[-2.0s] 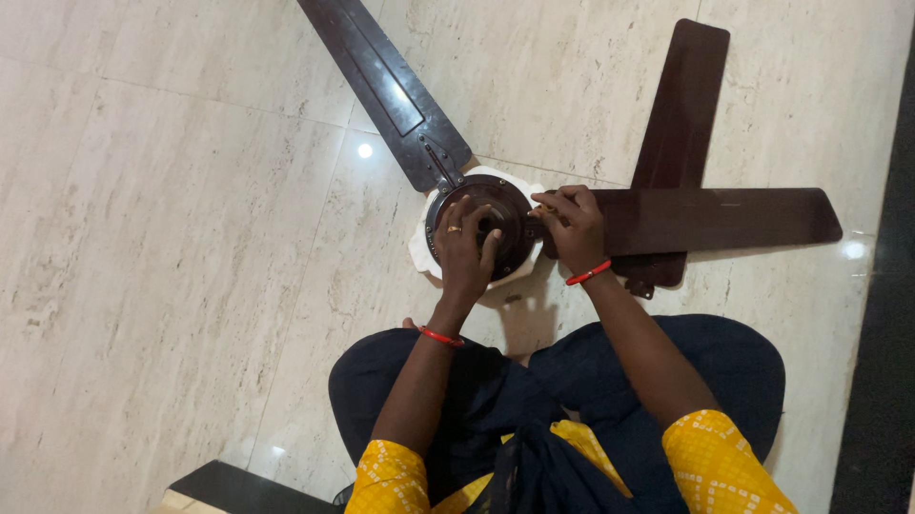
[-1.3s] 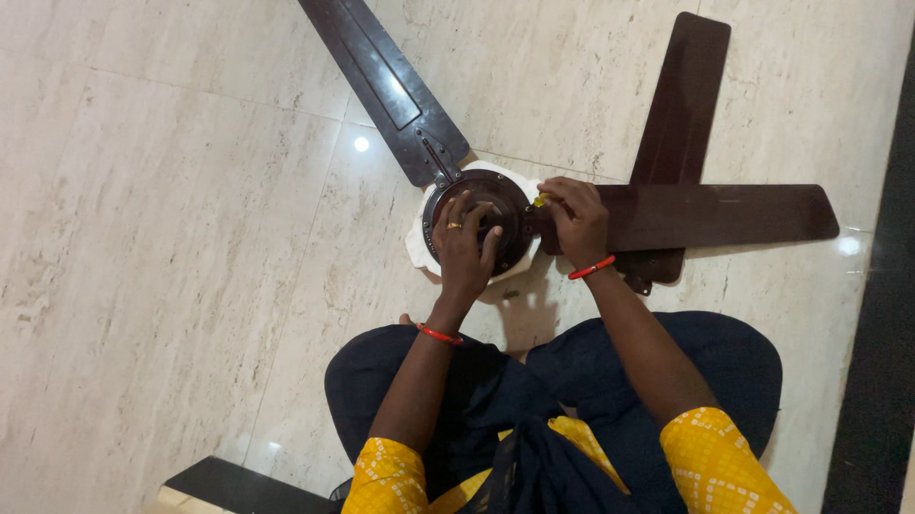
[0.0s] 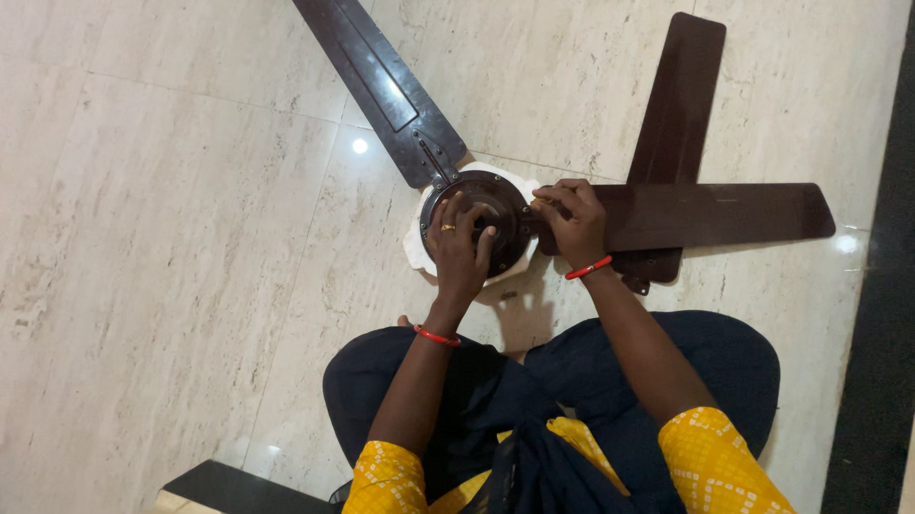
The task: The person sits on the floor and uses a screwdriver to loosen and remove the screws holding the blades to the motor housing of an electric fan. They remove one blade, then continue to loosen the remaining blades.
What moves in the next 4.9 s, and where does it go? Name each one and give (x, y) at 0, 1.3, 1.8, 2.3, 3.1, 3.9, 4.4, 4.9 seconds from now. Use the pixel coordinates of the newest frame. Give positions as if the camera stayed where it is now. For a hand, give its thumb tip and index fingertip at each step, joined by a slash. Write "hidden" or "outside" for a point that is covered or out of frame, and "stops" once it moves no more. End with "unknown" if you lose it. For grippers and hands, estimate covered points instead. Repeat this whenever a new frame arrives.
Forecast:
left hand: (491, 231)/(482, 209) (490, 233)/(482, 213) (489, 233)/(480, 212) (482, 235)/(471, 209) (532, 283)/(532, 246) (535, 290)/(535, 251) stops
right hand: (536, 205)/(538, 188) (539, 207)/(537, 193) (539, 212)/(537, 190) (542, 211)/(536, 198) (544, 218)/(544, 200) (553, 211)/(558, 201) (552, 212)/(548, 198) (551, 213)/(547, 199)

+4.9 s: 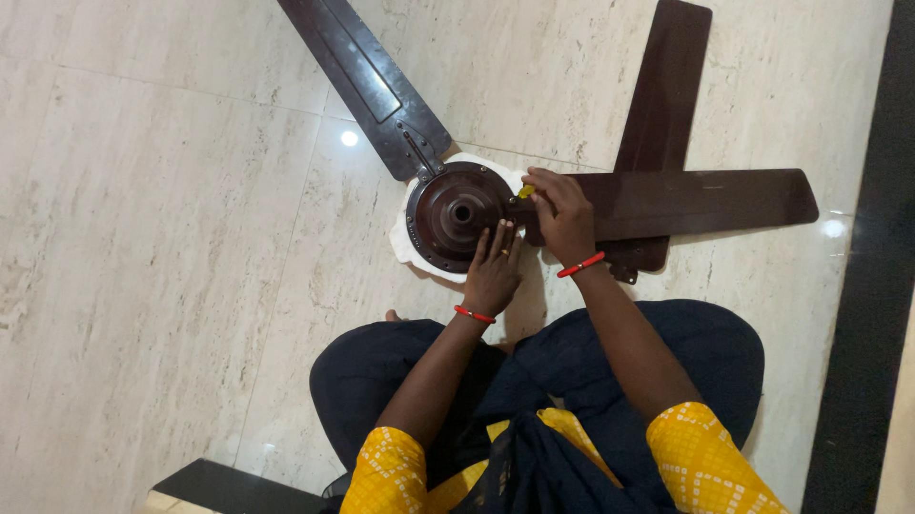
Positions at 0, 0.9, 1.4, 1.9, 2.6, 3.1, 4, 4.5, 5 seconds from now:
yellow-handled screwdriver: (526, 191) (525, 199) (524, 196) (618, 205) (624, 238) (611, 235) (618, 259) stops
small metal screw: (512, 201) (511, 201) (511, 200) (505, 193) hidden hidden (485, 287) hidden hidden
left hand: (519, 275)/(517, 233) (521, 274)/(519, 232) (518, 274)/(518, 232) (502, 248)/(509, 222) (509, 194)/(504, 195) (511, 176)/(509, 182) (487, 290)/(484, 284) (483, 283)/(486, 280) (484, 280)/(486, 280)
right hand: (532, 197)/(528, 182) (524, 197)/(529, 184) (536, 198)/(528, 189) (629, 205)/(638, 196) (636, 221)/(643, 213) (617, 217)/(622, 209) (625, 236)/(629, 233) (617, 239)/(622, 234) (613, 242)/(619, 237)

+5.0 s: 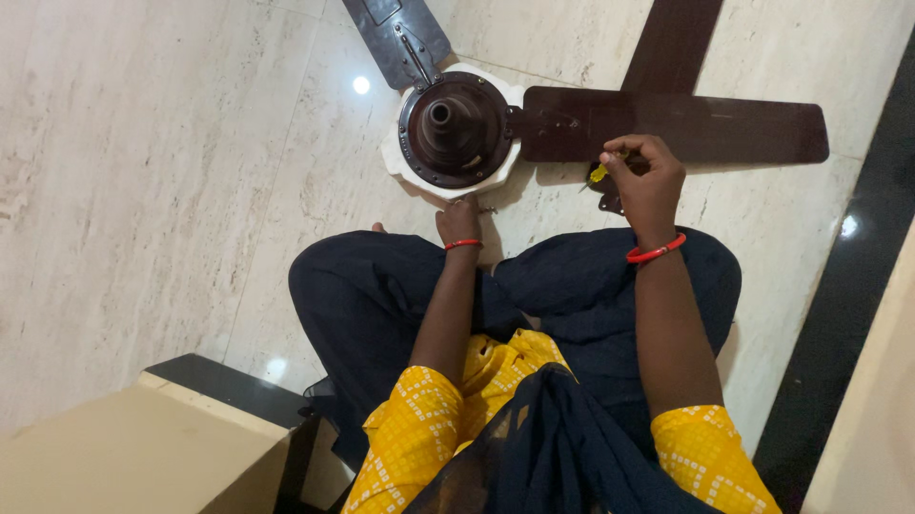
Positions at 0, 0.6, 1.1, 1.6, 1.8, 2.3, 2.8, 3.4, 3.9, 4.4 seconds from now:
yellow-handled screwdriver: (599, 173) (646, 142) (670, 136) (690, 131) (696, 126) (692, 121) (660, 129) (658, 138) (646, 138) (612, 124)
brown fan blade: (673, 127) (673, 127) (681, 112) (720, 4) (668, 12) (666, 40) (677, 50) stops
brown fan motor with attached blade: (455, 130) (455, 130) (455, 130) (455, 130) (455, 130) (455, 130) (455, 130) (455, 130) (455, 130) (469, 113)
white foam base: (452, 134) (452, 134) (452, 134) (452, 134) (452, 134) (452, 134) (452, 134) (452, 134) (452, 134) (471, 119)
left hand: (469, 205)/(471, 207) (490, 180)/(491, 167) (546, 123)/(560, 92) (577, 110)/(570, 104) (590, 117)/(586, 108) (613, 138)/(595, 127) (626, 181)/(614, 165) (350, 228)/(333, 196) (359, 288)/(366, 225) (429, 97)/(411, 91)
right hand: (604, 155)/(609, 149) (688, 113)/(695, 108) (725, 103)/(726, 94) (758, 91)/(758, 83) (767, 83)/(767, 76) (750, 82)/(749, 74) (708, 90)/(706, 83) (701, 111)/(696, 106) (692, 114)/(689, 108) (597, 124)/(597, 115)

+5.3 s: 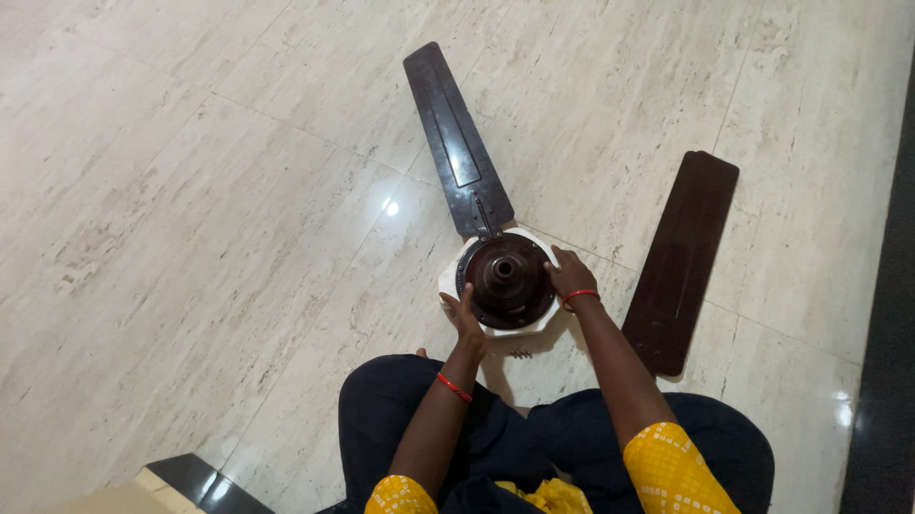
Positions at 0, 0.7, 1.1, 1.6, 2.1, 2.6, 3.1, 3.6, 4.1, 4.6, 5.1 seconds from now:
yellow-handled screwdriver: hidden hidden hidden (569, 293) (570, 321) (570, 348) (579, 316) (580, 288) (582, 326) (574, 351) (553, 365)
brown fan motor with attached blade: (506, 280) (508, 277) (507, 270) (504, 270) (507, 263) (497, 258) (497, 261) (496, 263) (505, 258) (517, 263) (516, 266)
white foam base: (502, 284) (506, 282) (507, 276) (502, 274) (506, 267) (499, 264) (499, 265) (497, 264) (507, 261) (518, 265) (515, 267)
left hand: (469, 283)/(438, 294) (454, 261)/(440, 256) (478, 294)/(475, 295) (471, 297)/(481, 293) (463, 280)/(456, 281) (443, 263)/(443, 261) (524, 305)/(468, 278) (531, 314)/(466, 277) (515, 302)/(465, 252) (512, 301)/(462, 265) (524, 309)/(475, 275)
right hand: (545, 262)/(553, 244) (555, 293)/(568, 274) (553, 292)/(572, 267) (559, 288)/(564, 281) (554, 296)/(561, 289) (539, 310)/(540, 298) (575, 260)/(572, 262) (572, 237)/(582, 245) (583, 270)/(585, 282) (584, 292)/(578, 304) (566, 330)/(575, 321)

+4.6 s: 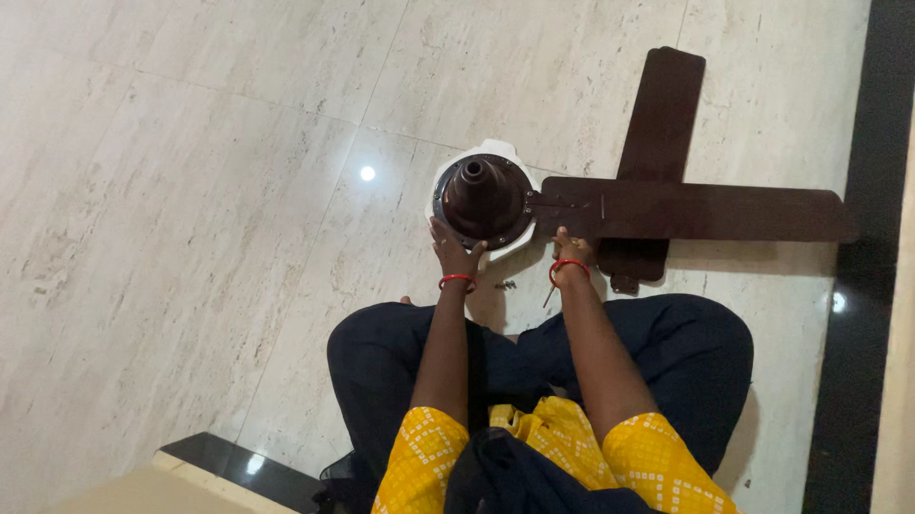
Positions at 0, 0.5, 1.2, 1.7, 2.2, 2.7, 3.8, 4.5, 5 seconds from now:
yellow-handled screwdriver: (555, 281) (536, 298) (555, 196) (545, 204) (540, 207) (535, 212) (553, 213) (524, 213) (527, 209)
left hand: (488, 241)/(433, 213) (501, 248)/(448, 221) (491, 276)/(449, 231) (511, 292)/(498, 252) (481, 221)/(451, 183) (492, 240)/(465, 191) stops
right hand: (558, 222)/(554, 235) (544, 262)/(553, 252) (554, 192)/(567, 184) (542, 203)/(548, 196) (539, 205)/(542, 190) (534, 213)/(539, 204) (565, 192)/(586, 215) (512, 218)/(532, 207) (528, 214)/(526, 198)

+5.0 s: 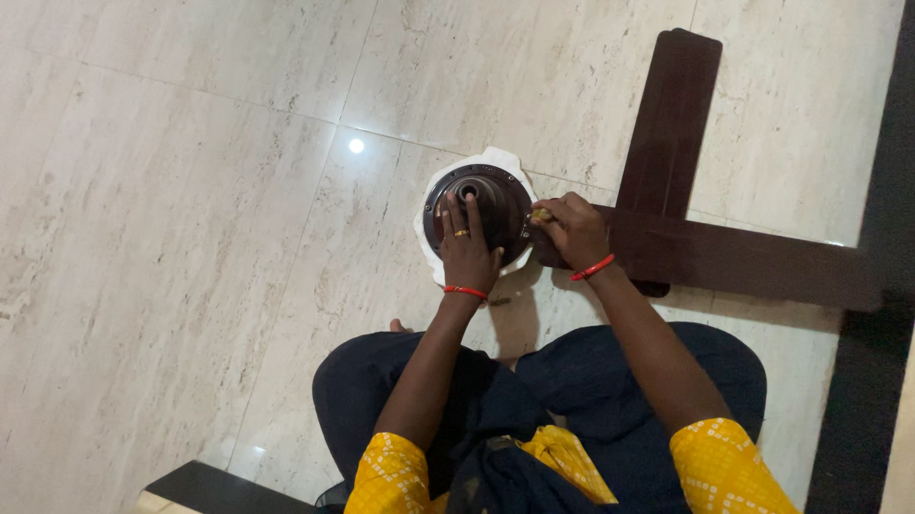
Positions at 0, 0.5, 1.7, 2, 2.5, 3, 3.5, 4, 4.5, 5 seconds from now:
left hand: (503, 251)/(467, 195) (501, 251)/(467, 195) (548, 211)/(548, 175) (545, 209)/(561, 187) (556, 196)/(546, 186) (563, 202)/(549, 196) (469, 229)/(469, 217) (492, 232)/(488, 194) stops
right hand: (541, 220)/(538, 203) (534, 215)/(542, 182) (556, 207)/(557, 179) (555, 209)/(563, 161) (560, 215)/(552, 172) (564, 202)/(556, 184) (550, 211)/(547, 186) (548, 207)/(543, 189) (536, 210)/(536, 196) (537, 207)/(541, 189)

